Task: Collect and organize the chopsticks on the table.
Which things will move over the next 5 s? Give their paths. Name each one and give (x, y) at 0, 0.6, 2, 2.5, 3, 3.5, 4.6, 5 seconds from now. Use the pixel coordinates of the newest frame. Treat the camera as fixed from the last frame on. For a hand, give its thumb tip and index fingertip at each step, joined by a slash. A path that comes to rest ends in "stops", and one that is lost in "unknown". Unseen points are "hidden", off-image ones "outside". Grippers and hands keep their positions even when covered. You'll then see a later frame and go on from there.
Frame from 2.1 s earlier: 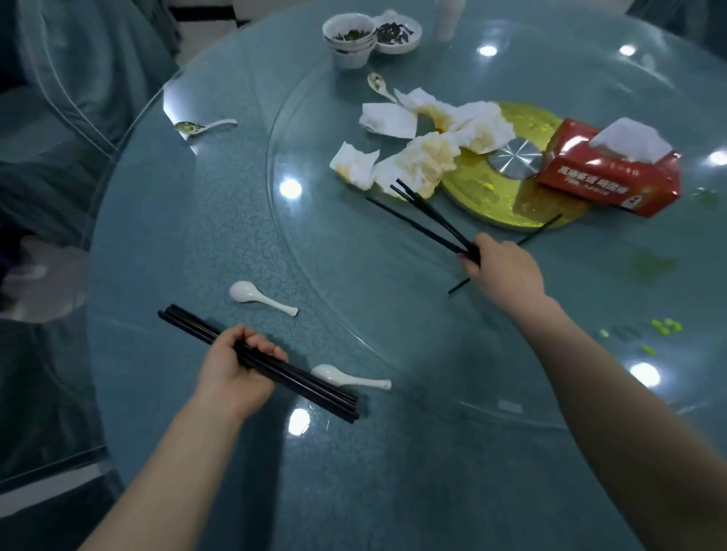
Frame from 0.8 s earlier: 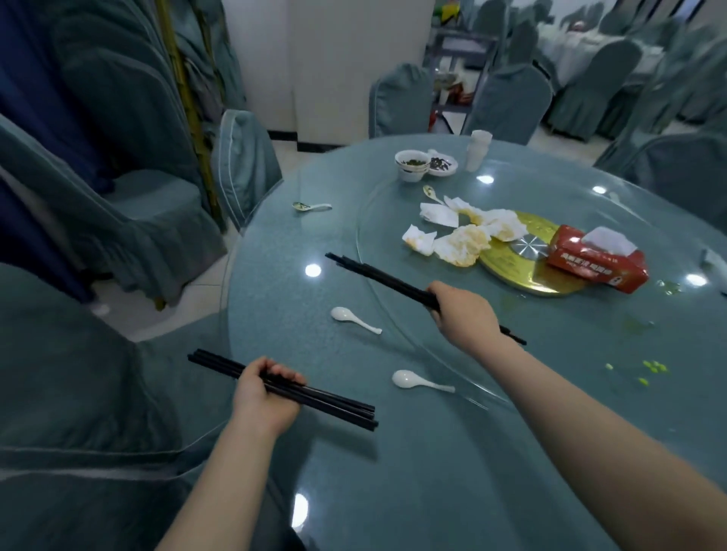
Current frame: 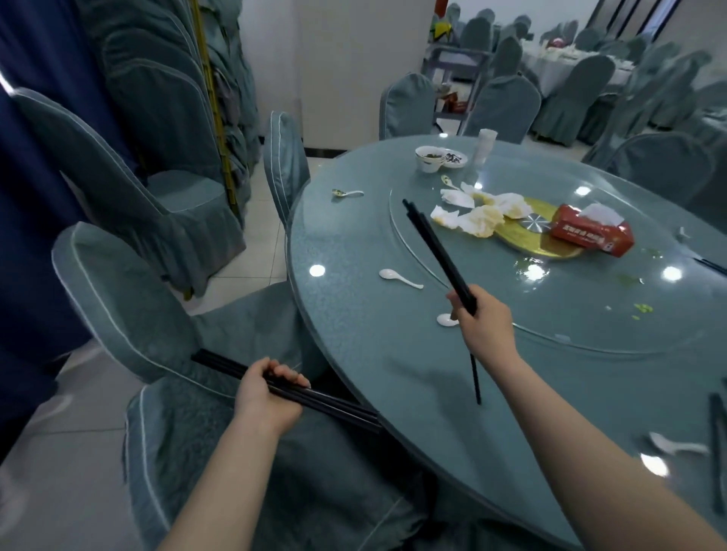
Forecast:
bundle of black chopsticks: (286, 391) (329, 362) (361, 393) outside hidden hidden outside outside
second bundle of black chopsticks: (454, 278) (531, 312) (586, 404) outside hidden hidden outside outside
left hand: (275, 359)/(272, 366) (320, 335)/(320, 339) (363, 362)/(359, 369) outside unknown
right hand: (451, 294)/(454, 307) (506, 316)/(505, 322) (560, 417)/(566, 432) outside unknown

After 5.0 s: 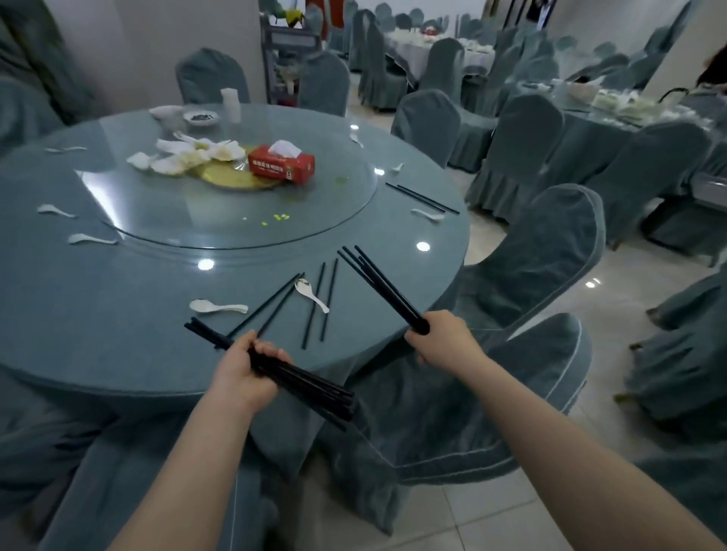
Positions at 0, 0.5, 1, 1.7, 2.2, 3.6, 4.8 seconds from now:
bundle of black chopsticks: (273, 370) (263, 329) (256, 299) (262, 309) (244, 313) (239, 304) (502, 266)
second bundle of black chopsticks: (403, 309) (400, 271) (392, 257) (347, 277) (328, 275) (311, 269) (592, 242)
black chopstick: (314, 304) (314, 304) (314, 304) (314, 304) (314, 304) (314, 271) hidden
black chopstick: (329, 300) (329, 300) (329, 300) (329, 300) (329, 300) (316, 270) hidden
left hand: (258, 330)/(254, 345) (260, 298)/(264, 299) (282, 297)/(259, 294) (272, 313)/(263, 312) (252, 308)/(246, 312) (237, 271)/(238, 285) (495, 224)/(500, 247)
right hand: (411, 332)/(417, 343) (410, 287)/(410, 296) (400, 271)/(403, 279) (343, 286)/(351, 293) (321, 290)/(331, 289) (322, 274)/(320, 276) (589, 249)/(603, 255)

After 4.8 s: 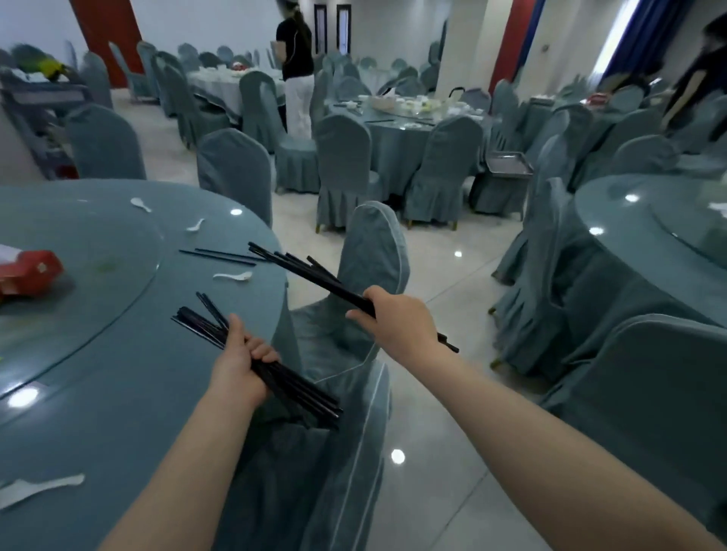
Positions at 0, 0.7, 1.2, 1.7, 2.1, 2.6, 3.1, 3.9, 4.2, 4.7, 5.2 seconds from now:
bundle of black chopsticks: (259, 361) (424, 276) (403, 208) (332, 217) (294, 239) (299, 264) (300, 259) (317, 233) (327, 216) (311, 173) (292, 131)
second bundle of black chopsticks: (350, 296) (492, 248) (465, 180) (358, 170) (287, 199) (241, 244) (238, 252) (260, 216) (280, 188) (293, 147) (286, 112)
black chopstick: (218, 258) (218, 258) (218, 258) (218, 258) (218, 258) (218, 258) (234, 262) hidden hidden hidden hidden
left hand: (236, 309)/(245, 340) (402, 243)/(416, 256) (380, 187)/(396, 189) (305, 207)/(322, 204) (265, 234)/(281, 226) (273, 269)/(284, 258) (275, 265)/(284, 254) (294, 233)/(304, 224) (305, 213)/(317, 207) (290, 166)/(302, 162) (273, 120)/(283, 122)
right hand: (347, 307)/(367, 306) (512, 250)/(510, 249) (472, 180)/(474, 182) (366, 172)/(369, 173) (299, 204)/(303, 205) (236, 252)/(248, 249) (247, 257)/(249, 253) (262, 221)/(263, 223) (281, 192)/(281, 195) (288, 149)/(298, 152) (282, 113)/(290, 118)

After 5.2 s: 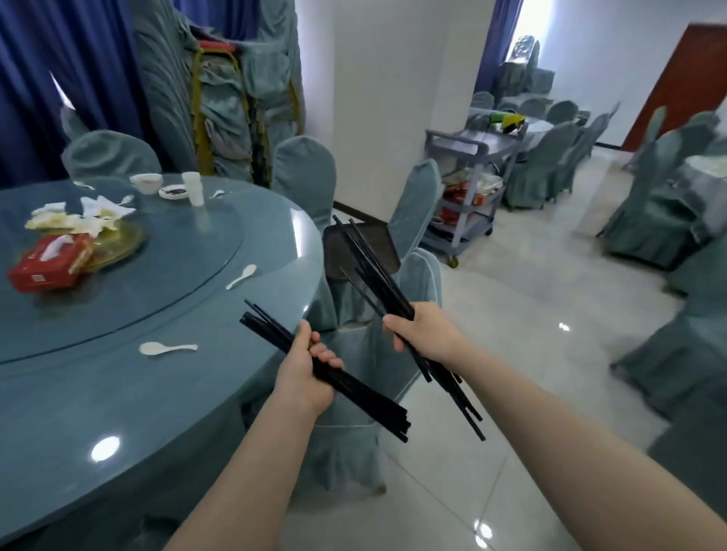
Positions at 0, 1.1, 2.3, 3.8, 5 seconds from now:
bundle of black chopsticks: (326, 373) (484, 221) (369, 175) (242, 195) (205, 210)
second bundle of black chopsticks: (407, 320) (496, 206) (371, 173) (243, 190) (204, 206)
left hand: (308, 317)/(318, 338) (471, 202)/(483, 206) (358, 171)/(366, 169) (237, 185)/(240, 183) (233, 224)/(198, 228)
right hand: (385, 315)/(395, 341) (489, 212)/(498, 222) (376, 167)/(386, 174) (266, 192)/(259, 188) (220, 207)/(214, 204)

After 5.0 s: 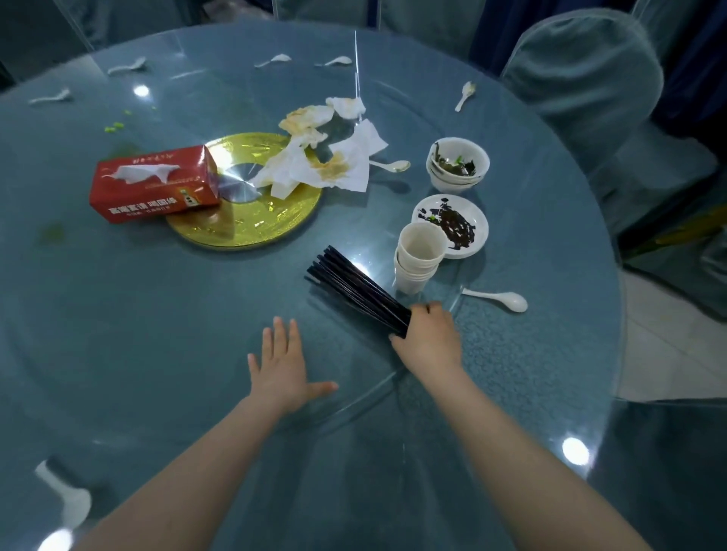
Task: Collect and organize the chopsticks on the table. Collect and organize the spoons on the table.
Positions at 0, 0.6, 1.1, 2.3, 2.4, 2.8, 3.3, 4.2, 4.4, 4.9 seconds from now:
white ceramic spoon: (500, 299) (500, 299) (469, 341) (64, 539) (36, 534) (71, 478) (61, 507) outside hidden hidden
white ceramic spoon: (66, 495) (66, 495) (66, 495) (66, 495) (66, 495) (66, 495) (66, 495) outside outside hidden
left hand: (336, 383)/(287, 317) (328, 390)/(282, 318) (327, 381)/(285, 315) outside outside outside outside outside outside unknown
right hand: (391, 332)/(415, 310) (474, 323)/(481, 295) (481, 339)/(476, 334) (52, 538)/outside (73, 547)/outside (90, 475)/(106, 458) (107, 458)/(53, 483) outside outside unknown

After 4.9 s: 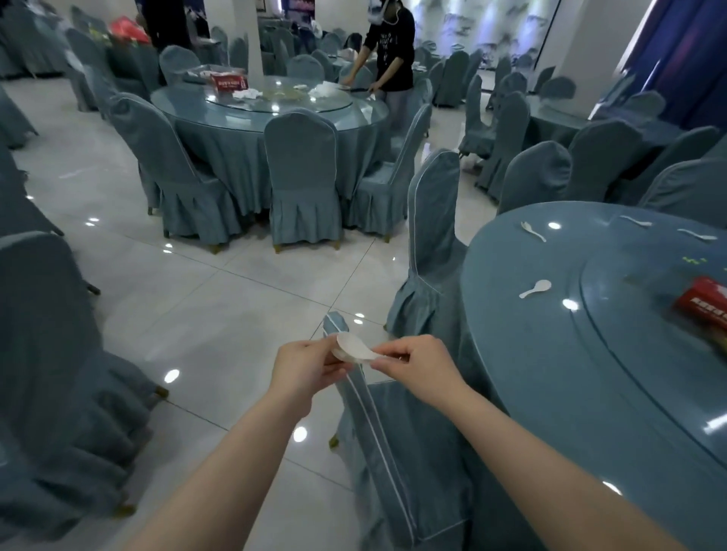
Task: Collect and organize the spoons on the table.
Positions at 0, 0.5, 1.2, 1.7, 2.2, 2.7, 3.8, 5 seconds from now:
white ceramic spoon: (352, 354) (330, 264) (325, 180) (372, 171) (449, 175) (476, 183) (494, 184) (426, 132)
white ceramic spoon: (359, 350) (332, 258) (324, 174) (371, 166) (449, 170) (478, 179) (497, 179) (426, 127)
white ceramic spoon: (537, 289) (537, 289) (537, 289) (537, 289) (537, 289) (530, 277) (525, 233) (428, 132)
white ceramic spoon with food stain: (532, 231) (532, 231) (532, 231) (532, 231) (532, 231) (532, 231) (525, 230) (427, 130)
left hand: (338, 339)/(345, 347) (318, 253)/(321, 259) (328, 180)/(333, 182) (375, 169)/(378, 173) (450, 172)/(453, 176) (477, 183)/(480, 185) (494, 183)/(498, 186) (426, 132)/(430, 132)
right hand: (370, 361)/(368, 348) (335, 266)/(338, 262) (342, 195)/(339, 197) (412, 220)/(408, 218) (511, 279)/(522, 283) (518, 280)/(517, 280) (531, 235)/(529, 234) (432, 136)/(436, 136)

